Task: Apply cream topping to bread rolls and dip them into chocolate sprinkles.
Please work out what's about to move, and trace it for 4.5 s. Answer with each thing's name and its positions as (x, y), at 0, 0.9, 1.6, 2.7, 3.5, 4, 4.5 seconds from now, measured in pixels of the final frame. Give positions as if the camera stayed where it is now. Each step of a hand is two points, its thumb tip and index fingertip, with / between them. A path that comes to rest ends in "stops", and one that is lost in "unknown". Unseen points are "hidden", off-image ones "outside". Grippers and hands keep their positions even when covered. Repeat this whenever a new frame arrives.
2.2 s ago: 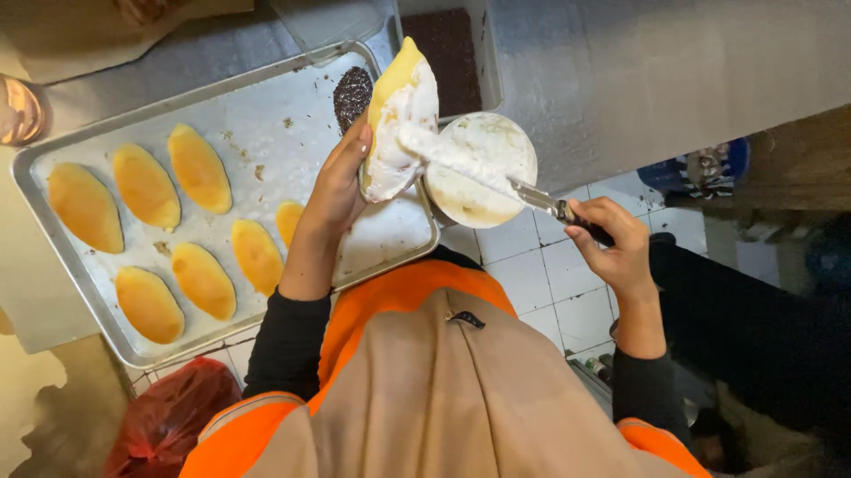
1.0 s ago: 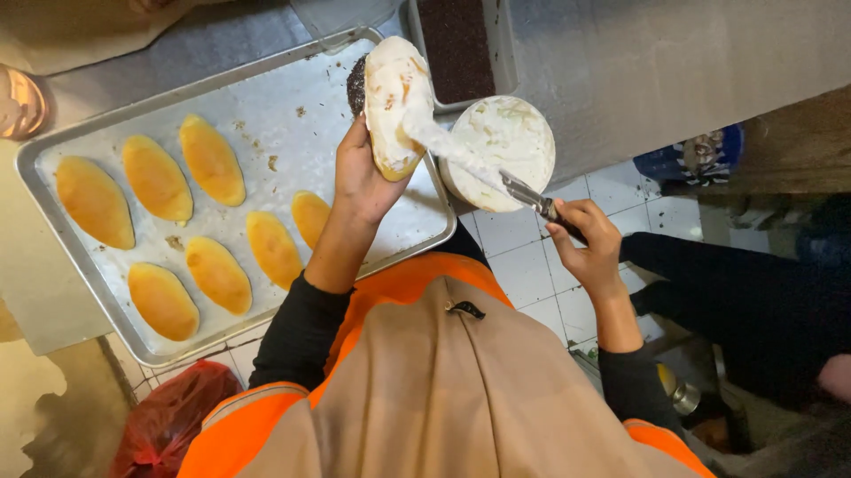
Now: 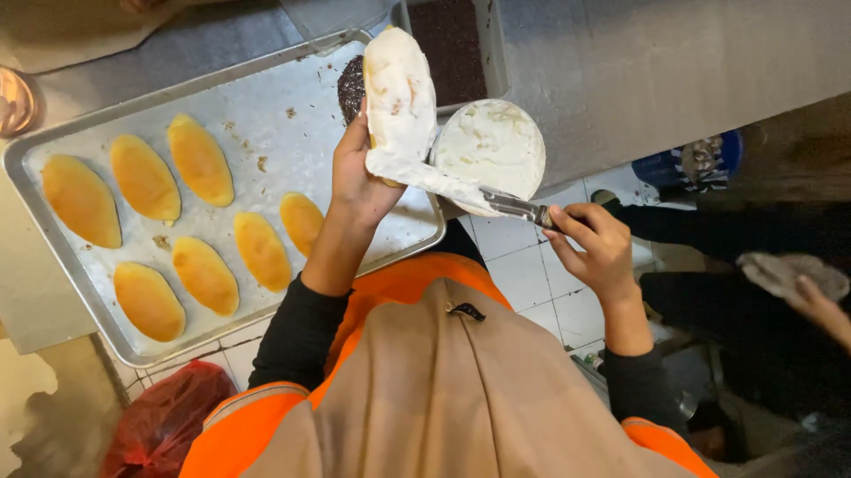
oval bread roll: (399, 104) (388, 101) (407, 113) (438, 125) (459, 144) (435, 48) (446, 47)
icing spatula with wooden handle: (488, 198) (475, 201) (516, 148) (529, 188) (482, 195) stops
left hand: (362, 106)/(395, 87) (360, 107)/(387, 89) (376, 116)/(411, 97) (414, 123)/(422, 121) (420, 159)/(425, 155) (321, 187)/(327, 170) (278, 206)/(284, 189)
right hand: (546, 226)/(550, 209) (516, 239)/(516, 221) (557, 199)/(562, 180) (545, 200)/(554, 183) (488, 149)/(467, 135) (442, 51)/(443, 45) (448, 41)/(444, 10)

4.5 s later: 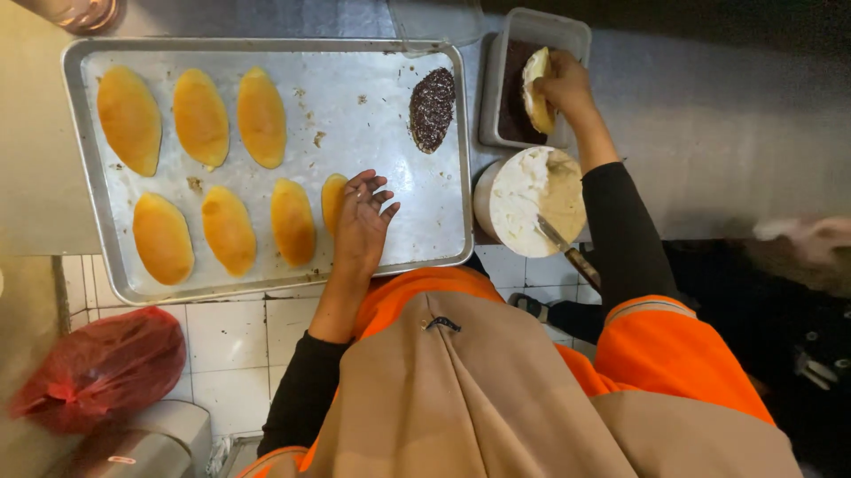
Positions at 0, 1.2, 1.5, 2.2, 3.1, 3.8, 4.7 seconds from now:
oval bread roll: (536, 90) (564, 75) (528, 70) (525, 79) (569, 70) (556, 69) (543, 85)
left hand: (360, 188)/(369, 174) (353, 194)/(362, 179) (351, 186)/(360, 173) (351, 182)/(358, 168) (360, 187)/(370, 174) (363, 191)/(372, 179) (328, 184)/(337, 169)
right hand: (541, 86)/(546, 58) (575, 72)/(574, 44) (511, 96)/(531, 84) (512, 98)/(528, 78) (585, 80)/(571, 52) (559, 81)/(561, 51) (568, 79)/(559, 76)

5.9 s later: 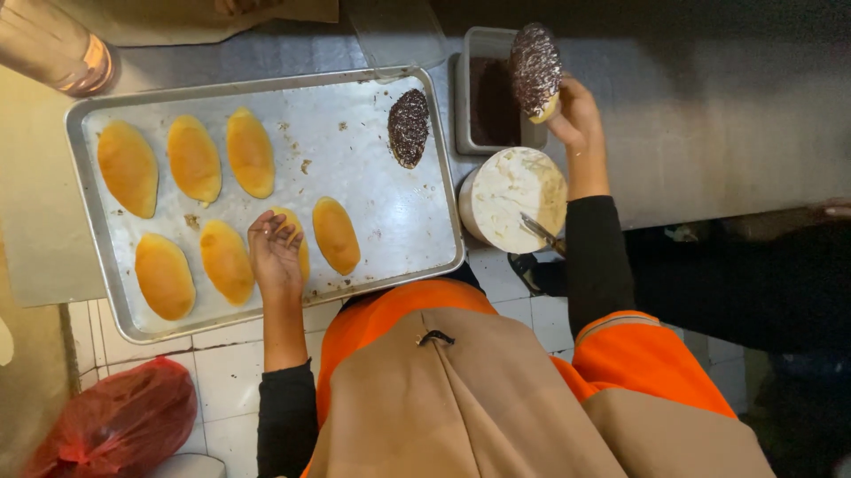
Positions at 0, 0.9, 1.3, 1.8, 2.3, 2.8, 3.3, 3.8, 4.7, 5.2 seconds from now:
oval bread roll: (535, 73) (337, 129) (340, 137) (389, 151) stops
oval bread roll: (335, 235) (307, 249) (303, 242) (525, 229) (659, 232) (706, 239) (735, 235) (779, 269) (783, 282) (799, 304)
icing spatula with wooden handle: (547, 236) (547, 236) (547, 236) (547, 236) (573, 278) (596, 248) (594, 259) (603, 245) (613, 262) (609, 225)
left hand: (264, 227)/(267, 216) (341, 248)/(298, 219) (344, 247)/(300, 220) (371, 216)/(352, 192) (452, 178)/(459, 159) (468, 169)/(476, 149) (501, 159)/(524, 145) (524, 175)/(551, 164) (502, 179)/(528, 170) (521, 200)/(541, 189)
right hand: (561, 81)/(554, 74) (351, 131)/(358, 128) (369, 155)/(365, 150) (502, 256)/(517, 213) (590, 301)/(585, 301) (612, 298)/(587, 287) (585, 313)/(594, 283) (609, 291)/(610, 261) (613, 310)/(617, 296) (611, 277)/(612, 258)

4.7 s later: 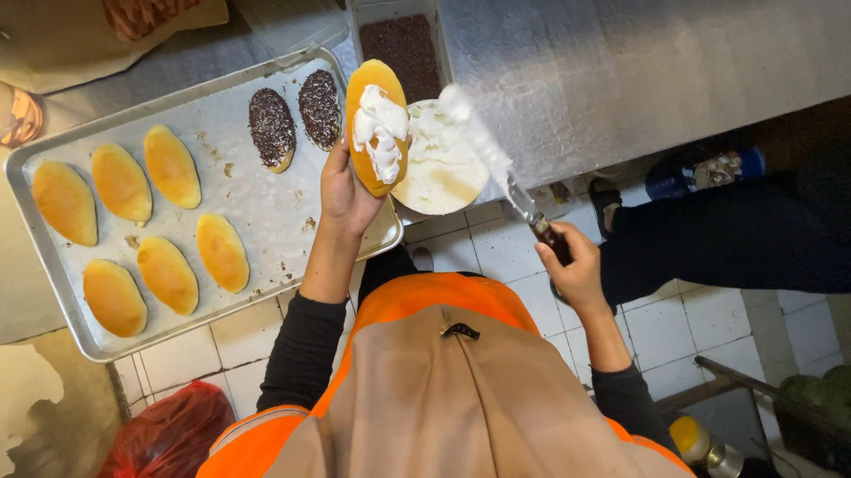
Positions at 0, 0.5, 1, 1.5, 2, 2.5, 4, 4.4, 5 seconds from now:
oval bread roll: (378, 127) (407, 146) (402, 143) (389, 141) (386, 144) (389, 144) (386, 138) (396, 134) (384, 132)
icing spatula with wooden handle: (512, 190) (459, 146) (497, 180) (471, 207) (463, 199) (463, 204) (477, 188) (486, 162) (487, 171)
left hand: (343, 127)/(378, 112) (373, 144)/(401, 129) (367, 144)/(397, 136) (355, 145)/(386, 137) (354, 149)/(384, 140) (356, 151)/(374, 124) (346, 143)/(368, 121) (368, 137)/(379, 109) (351, 133)/(382, 117)
right hand: (540, 244)/(543, 228) (503, 205)/(504, 185) (536, 228)/(537, 209) (516, 243)/(513, 228) (509, 241)/(506, 229) (516, 240)/(513, 223) (534, 221)/(531, 208) (533, 205)/(532, 183) (533, 215)/(532, 192)

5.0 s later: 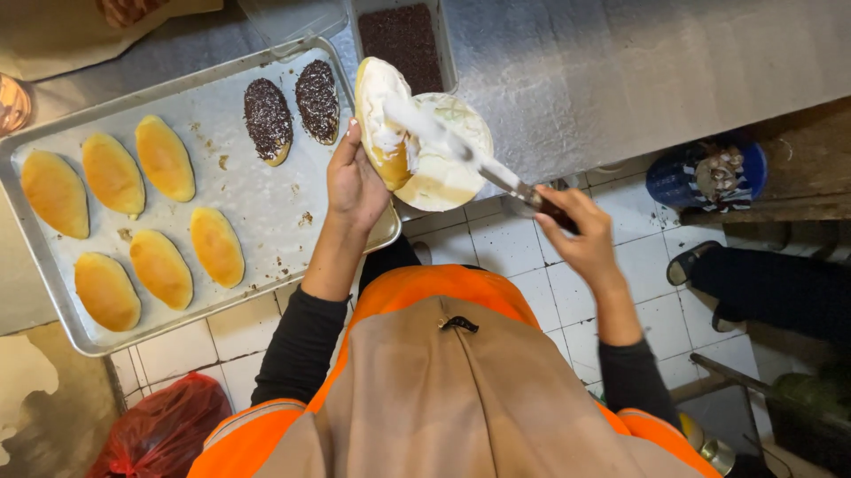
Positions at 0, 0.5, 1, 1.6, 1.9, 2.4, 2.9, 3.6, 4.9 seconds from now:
oval bread roll: (386, 123) (371, 105) (368, 107) (366, 114) (369, 118) (360, 112) (343, 109) (226, 137) (156, 218)
icing spatula with wooden handle: (489, 167) (449, 192) (443, 176) (452, 179) (451, 184) (458, 195) (414, 176) (355, 170) hidden
left hand: (352, 123)/(384, 108) (337, 109)/(367, 88) (346, 119)/(350, 88) (333, 121)/(360, 98) (334, 124)/(366, 101) (327, 120)/(359, 97) (313, 116)/(342, 94) (199, 141)/(223, 125) (130, 232)/(146, 211)
right hand: (534, 214)/(535, 191) (488, 245)/(492, 226) (476, 228)/(482, 205) (488, 230)/(493, 208) (485, 234)/(486, 209) (489, 243)/(488, 221) (463, 227)/(468, 203) (456, 238)/(466, 225) outside

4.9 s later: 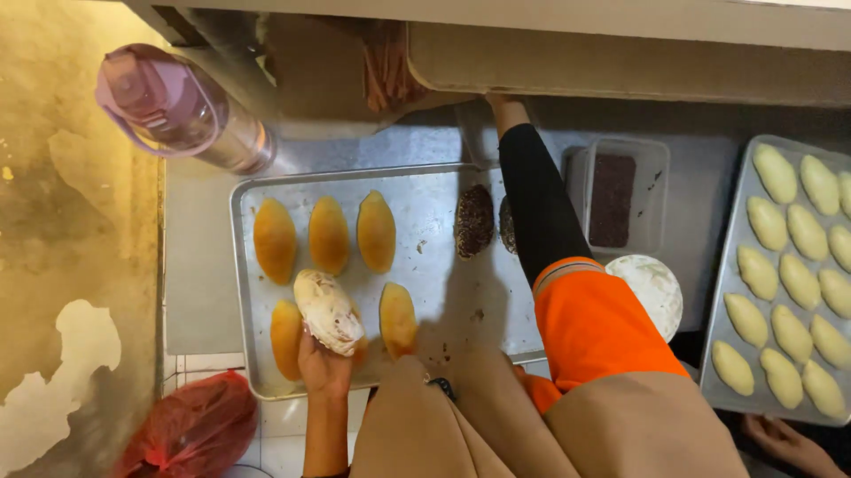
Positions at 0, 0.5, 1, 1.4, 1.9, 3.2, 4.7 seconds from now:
oval bread roll: (327, 312) (361, 304) (393, 303) (398, 306) (404, 303) (368, 306) (656, 304)
brown paper with sausage strips: (372, 86) (479, 140) (507, 142) (517, 157) (632, 160) (731, 163) hidden
clear plastic lid: (484, 133) (484, 133) (484, 133) hidden hidden (486, 133) (523, 202)
left hand: (302, 321)/(318, 300) (334, 309)/(350, 290) (372, 305)/(384, 290) (379, 306)/(391, 292) (386, 306)/(399, 289) (349, 313)/(364, 292) (551, 350)/(553, 307)
right hand: (504, 79)/(511, 90) (580, 139)/(584, 150) (642, 113)/(642, 127) (645, 123)/(645, 135) (724, 156)/(725, 157) (456, 142)/(454, 141) (659, 329)/(659, 305)

